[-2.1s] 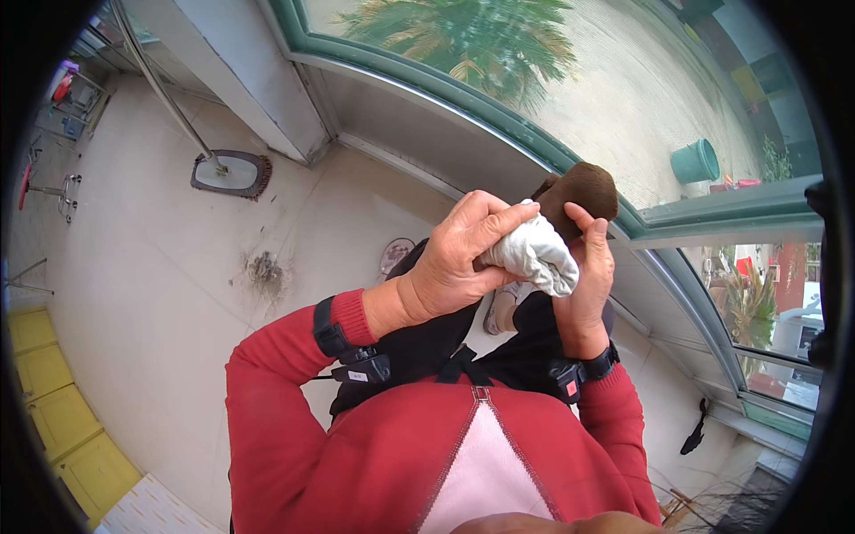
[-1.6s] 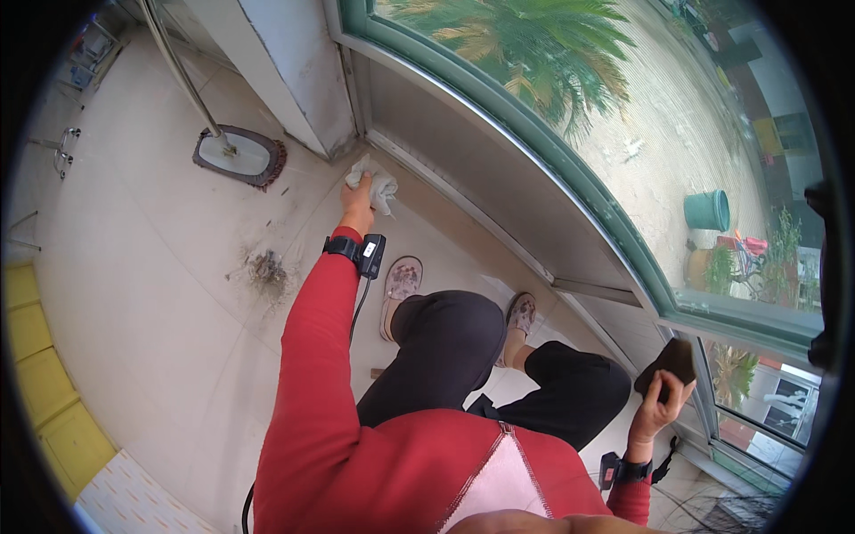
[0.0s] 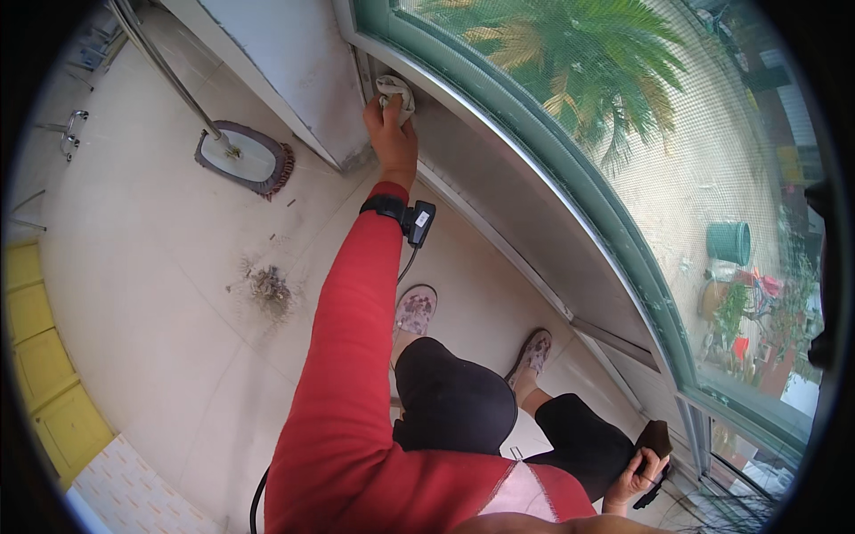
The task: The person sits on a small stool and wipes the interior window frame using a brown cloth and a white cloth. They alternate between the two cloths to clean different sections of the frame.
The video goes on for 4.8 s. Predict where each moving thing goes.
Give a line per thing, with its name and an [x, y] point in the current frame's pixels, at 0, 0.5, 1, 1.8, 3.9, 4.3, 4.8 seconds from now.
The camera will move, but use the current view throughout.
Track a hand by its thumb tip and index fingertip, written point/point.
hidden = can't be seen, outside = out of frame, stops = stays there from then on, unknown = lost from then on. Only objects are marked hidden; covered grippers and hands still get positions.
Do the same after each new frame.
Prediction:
white cloth: [397, 95] [396, 145] [410, 118] [449, 126] [396, 161] [452, 189] [442, 154]
folded brown cloth: [653, 442] [650, 453] [650, 447] [650, 446] [646, 463] stops
left hand: [403, 121]/[398, 97] [413, 153]/[403, 147] [410, 115]/[396, 97] [443, 108]/[427, 89] [408, 161]/[397, 147] [458, 185]/[444, 174] [434, 165]/[425, 140]
right hand: [642, 456]/[643, 452] [638, 465]/[639, 463] [638, 459]/[639, 458] [639, 460]/[640, 457] [632, 473]/[634, 471] stops

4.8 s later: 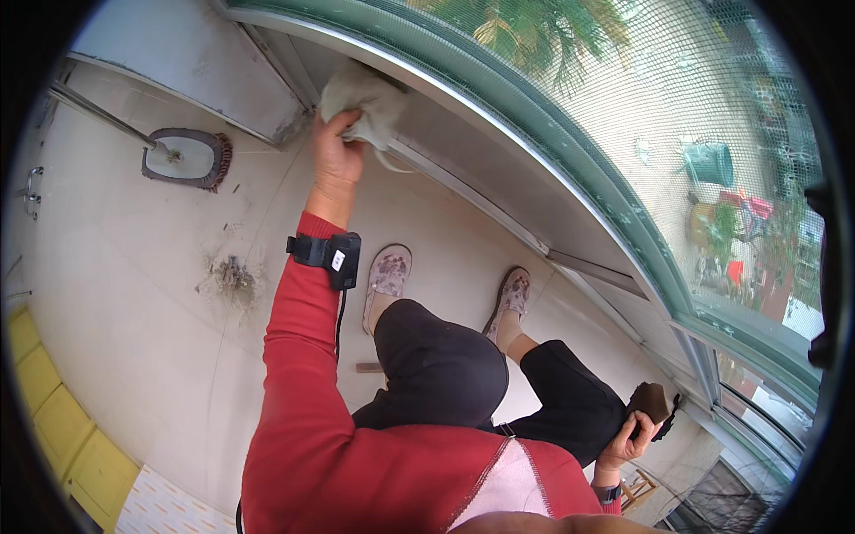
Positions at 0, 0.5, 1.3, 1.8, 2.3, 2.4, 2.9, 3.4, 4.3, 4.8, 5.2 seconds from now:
white cloth: [363, 101] [415, 152] [379, 139] [465, 136] [366, 131] [386, 147] [473, 153] [380, 154] [484, 169] [478, 129] [513, 154]
left hand: [355, 114]/[343, 92] [415, 145]/[407, 140] [387, 150]/[375, 142] [462, 127]/[462, 107] [373, 143]/[359, 138] [396, 156]/[382, 153] [465, 144]/[473, 131] [388, 163]/[379, 150] [469, 162]/[461, 136] [501, 141]/[488, 123] [524, 179]/[525, 152]

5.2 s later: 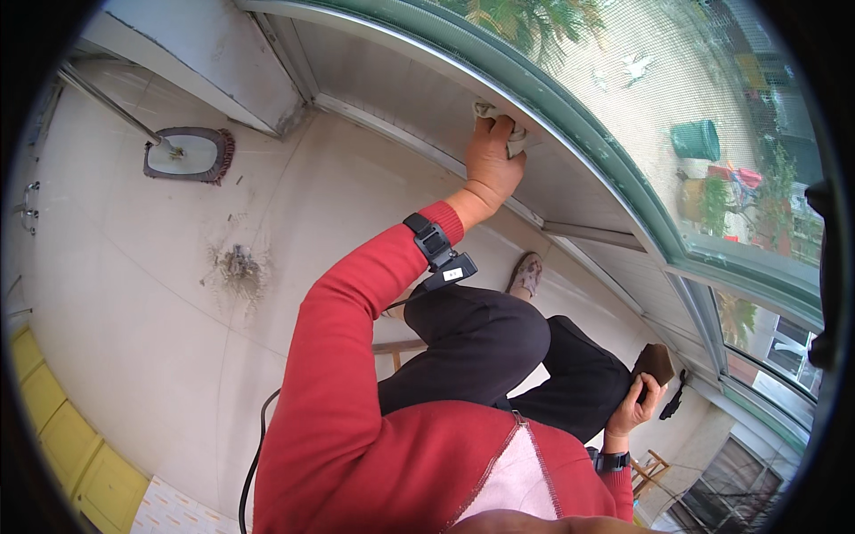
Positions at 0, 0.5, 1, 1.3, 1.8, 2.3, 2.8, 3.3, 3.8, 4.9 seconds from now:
white cloth: [502, 124] [490, 183] [327, 116] [376, 127] [491, 173] [424, 133] [495, 123] [489, 164] [436, 98] [424, 92]
folded brown cloth: [653, 364] [653, 368] [652, 379] [650, 387] [646, 383] [646, 378] [648, 373] stops
left hand: [514, 147]/[514, 122] [482, 188]/[485, 172] [340, 128]/[325, 115] [389, 138]/[381, 132] [483, 170]/[484, 160] [423, 126]/[418, 113] [519, 132]/[509, 119] [471, 168]/[478, 141] [424, 99]/[395, 91] [417, 96]/[408, 78]
right hand: [641, 380]/[643, 377] [640, 382]/[642, 378] [640, 391]/[642, 389] [638, 399]/[639, 396] [633, 395]/[636, 392] [633, 388]/[636, 386] stops

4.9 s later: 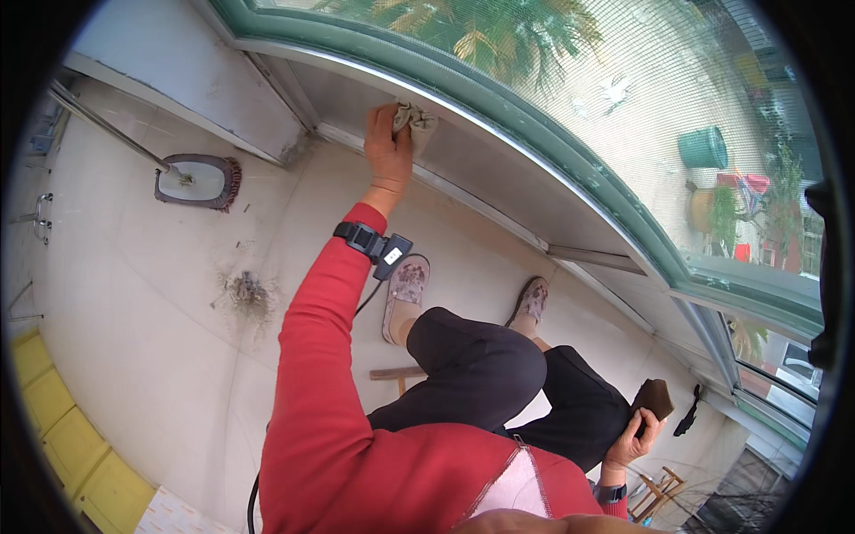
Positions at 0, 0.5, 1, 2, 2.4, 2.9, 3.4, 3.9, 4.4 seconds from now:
white cloth: [415, 121] [319, 87] [347, 94] [317, 109] [342, 136] [440, 140] [385, 147] [372, 183] [405, 200]
folded brown cloth: [652, 400] [652, 406] [652, 405] [655, 401] [656, 407] [652, 403] [647, 398] [644, 406] [644, 417]
left hand: [409, 126]/[399, 108] [326, 88]/[301, 86] [365, 98]/[329, 91] [327, 110]/[309, 110] [362, 140]/[343, 138] [439, 134]/[426, 127] [374, 138]/[385, 129] [354, 168]/[374, 167] [410, 204]/[405, 189]
right hand: [640, 414]/[642, 411] [640, 419]/[642, 417] [640, 419]/[642, 416] [645, 416]/[645, 413] [645, 422]/[646, 419] [639, 417]/[642, 413] [633, 410]/[638, 409] [633, 419]/[637, 416] [632, 430]/[635, 426]

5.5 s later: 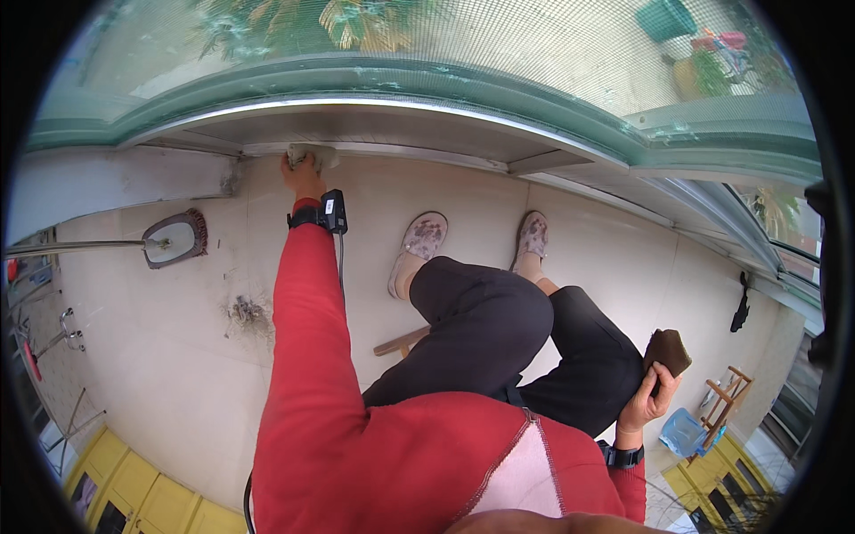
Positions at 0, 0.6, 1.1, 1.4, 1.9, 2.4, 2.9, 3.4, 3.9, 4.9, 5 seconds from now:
white cloth: [311, 156] [400, 133] [352, 152] [406, 155] [429, 123] [395, 161] [449, 134] [402, 160] [470, 149] [498, 168] [501, 168]
folded brown cloth: [667, 354] [666, 354] [665, 355] [667, 358] [664, 354] [665, 360] [663, 358] [664, 365] [660, 370] stops
left hand: [312, 152]/[289, 150] [393, 127]/[371, 122] [348, 149]/[327, 147] [401, 147]/[390, 142] [412, 113]/[399, 90] [399, 154]/[377, 147] [436, 123]/[425, 106] [401, 159]/[383, 150] [473, 156]/[472, 145] [506, 177]/[502, 171] [510, 176]/[505, 170]
right hand: [655, 371]/[656, 366] [654, 372]/[656, 366] [653, 373]/[655, 367] [653, 376]/[656, 372] [652, 372]/[655, 367] [652, 376]/[655, 371] [650, 375]/[652, 371] [649, 381]/[652, 377] [647, 385]/[650, 381] stops

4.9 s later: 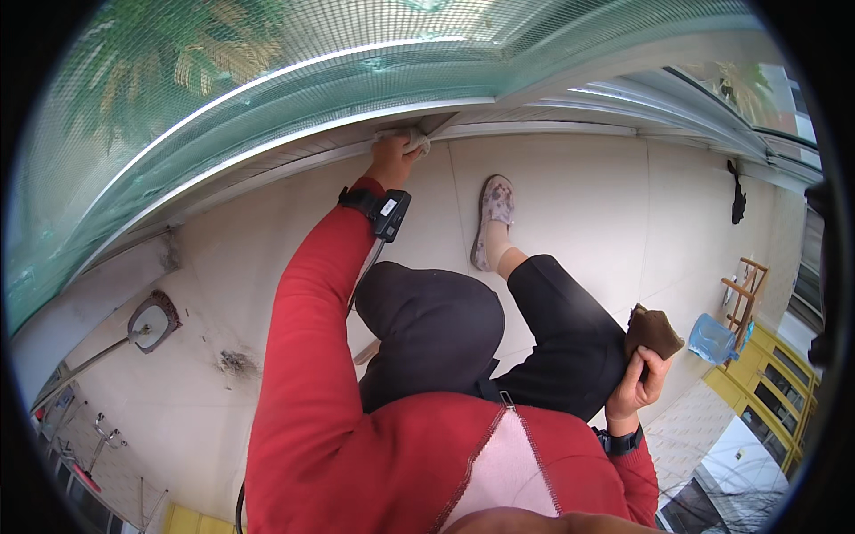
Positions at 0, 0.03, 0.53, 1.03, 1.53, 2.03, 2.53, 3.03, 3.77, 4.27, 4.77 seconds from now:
white cloth: [410, 139] [412, 139] [427, 118] [416, 121] [346, 153] [199, 172] [130, 212] [105, 266] [101, 255] [180, 208] [183, 208]
folded brown cloth: [652, 334] [652, 334] [647, 328] [647, 321] [645, 318] [649, 314] [633, 289] [611, 252] [641, 257] [655, 253] [659, 257]
left hand: [421, 145]/[416, 140] [423, 144]/[418, 138] [397, 110]/[397, 86] [401, 110]/[406, 101] [323, 159]/[309, 134] [198, 164]/[188, 163] [129, 202]/[117, 216] [113, 252]/[102, 266] [115, 237]/[93, 261] [191, 205]/[175, 211] [196, 203]/[188, 211]
right hand: [641, 352]/[641, 348] [641, 352]/[641, 348] [635, 348]/[636, 346] [634, 342]/[636, 340] [633, 339]/[634, 337] [638, 337]/[639, 334] [629, 313]/[628, 312] [617, 282]/[613, 281] [642, 289]/[639, 283] [655, 285]/[653, 279] [659, 292]/[657, 285]

